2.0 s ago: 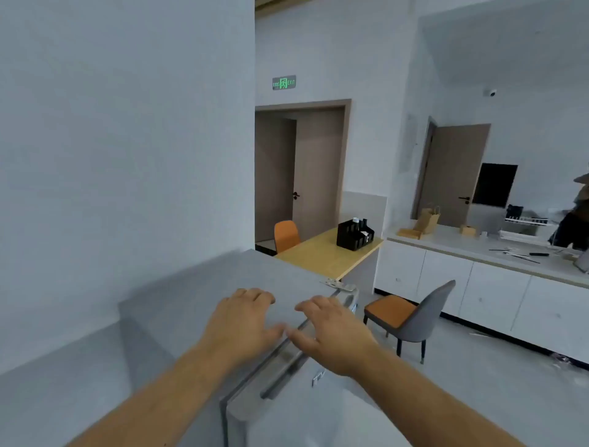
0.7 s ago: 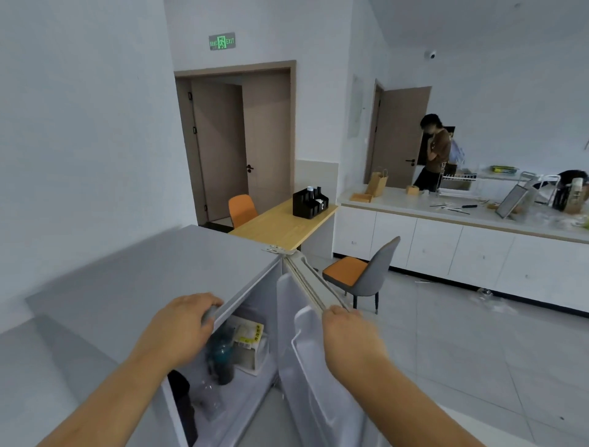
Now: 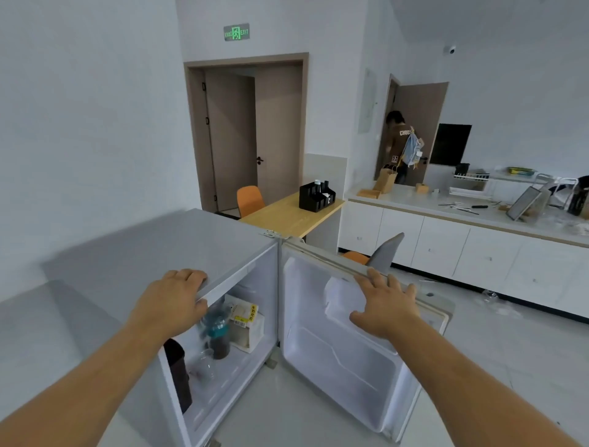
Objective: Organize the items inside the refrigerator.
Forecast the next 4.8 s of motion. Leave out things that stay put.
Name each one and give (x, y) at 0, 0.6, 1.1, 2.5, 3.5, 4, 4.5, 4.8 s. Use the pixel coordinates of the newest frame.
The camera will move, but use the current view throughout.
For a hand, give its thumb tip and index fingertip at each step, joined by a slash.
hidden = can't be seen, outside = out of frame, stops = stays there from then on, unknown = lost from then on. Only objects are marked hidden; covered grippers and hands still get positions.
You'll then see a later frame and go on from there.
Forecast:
mini refrigerator door: (354, 341) (370, 332) (361, 322) (299, 308) stops
white and yellow carton: (243, 324) (243, 324) (243, 324) (237, 314) (241, 317) stops
clear plastic cup: (206, 371) (206, 371) (206, 371) (206, 371) (229, 343) (225, 340) (225, 340) (223, 346)
left hand: (205, 298)/(203, 277) (219, 332)/(209, 320) (253, 327)/(241, 318) (239, 325)/(235, 326) (220, 345)/(217, 347) (215, 376)/(207, 375) (200, 382)/(201, 378) (214, 369)/(214, 365)
right hand: (351, 310)/(359, 274) (367, 309)/(373, 272) (355, 300)/(363, 270) (244, 316)/(245, 323) (236, 336)/(237, 332) (237, 365)/(239, 358) (197, 372)/(209, 350) (221, 361)/(225, 341)

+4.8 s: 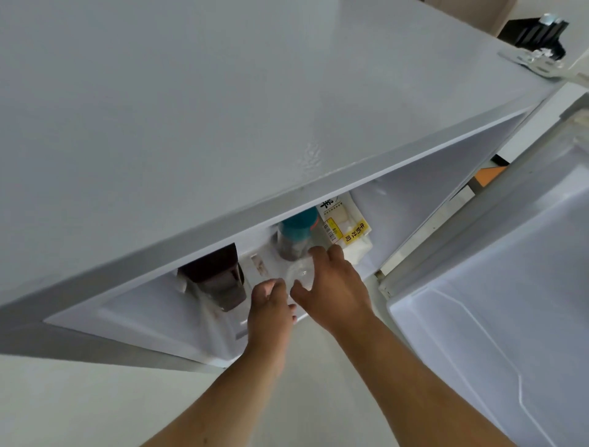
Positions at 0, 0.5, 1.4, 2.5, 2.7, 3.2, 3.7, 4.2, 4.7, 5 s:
clear plastic cup: (302, 274) hidden hidden (315, 268) (315, 268) (315, 268) (315, 268) (319, 265) (321, 261) (340, 277)
clear plastic cup: (260, 269) (254, 285) hidden hidden hidden hidden hidden (291, 306) (300, 294) (311, 284)
dark brown lidded container: hidden hidden (262, 257) (272, 241) (272, 241) (272, 241) (274, 242) (276, 253) stops
dark brown lidded container: (217, 277) (217, 277) (217, 277) (227, 269) (232, 265) (234, 264) stops
left hand: (280, 286)/(282, 281) (234, 266)/(263, 282) (272, 270)/(293, 289) (225, 279)/(239, 271) (225, 278)/(244, 267) (257, 285)/(239, 270) (237, 279)/(238, 274) (302, 313)/(289, 302) (319, 307)/(302, 282) (326, 306)/(308, 280)
right hand: (293, 283)/(308, 254) (257, 242)/(268, 243) (279, 258)/(288, 264) (243, 294)/(227, 270) (243, 291)/(231, 268) (242, 295)/(230, 268) (248, 294)/(236, 267) (314, 271)/(336, 249) (304, 278)/(310, 240) (332, 288)/(347, 257)

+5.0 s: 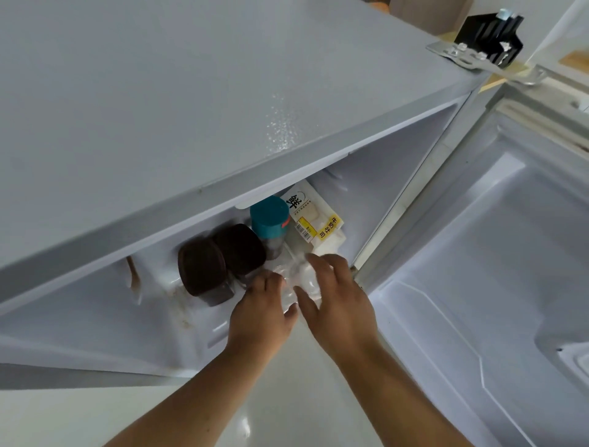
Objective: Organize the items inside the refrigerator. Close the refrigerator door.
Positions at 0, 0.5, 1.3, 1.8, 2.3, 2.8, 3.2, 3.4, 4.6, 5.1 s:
clear plastic cup: (305, 277) (348, 326) outside outside outside (119, 427) (128, 423) (124, 427) hidden hidden
clear plastic cup: (281, 286) (285, 271) outside outside outside (66, 429) (112, 412) (110, 414) hidden hidden
left hand: (297, 307)/(278, 281) (302, 303)/(292, 264) outside/(321, 434) outside outside/(66, 395) outside/(78, 378) (102, 444)/(119, 369) outside/(121, 371) unknown
right hand: (298, 288)/(310, 256) (340, 336)/(365, 309) outside outside outside/(131, 432) (124, 440)/(142, 394) stops

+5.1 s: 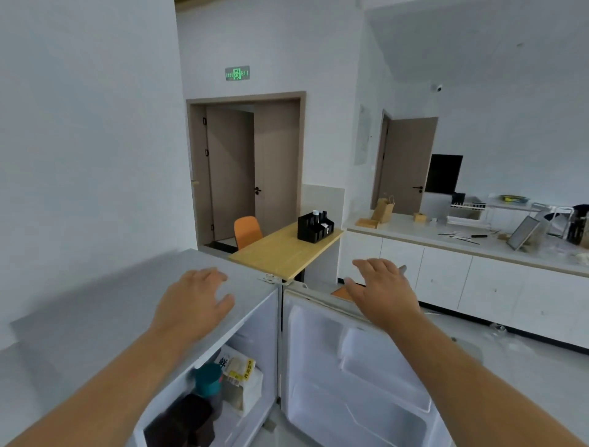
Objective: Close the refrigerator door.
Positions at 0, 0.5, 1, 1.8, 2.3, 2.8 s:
mini refrigerator door: (368, 378) (376, 390) (373, 415) (313, 427) (263, 420) (253, 407)
left hand: (229, 296)/(223, 279) (214, 318)/(210, 315) (213, 321)/(212, 323) (213, 327)/(216, 326) (214, 329)/(218, 324) (235, 325)/(233, 309)
right hand: (350, 284)/(358, 270) (369, 316)/(380, 316) (362, 341)/(361, 345) (248, 367)/(248, 385) (191, 380)/(200, 372) (229, 342)/(251, 321)

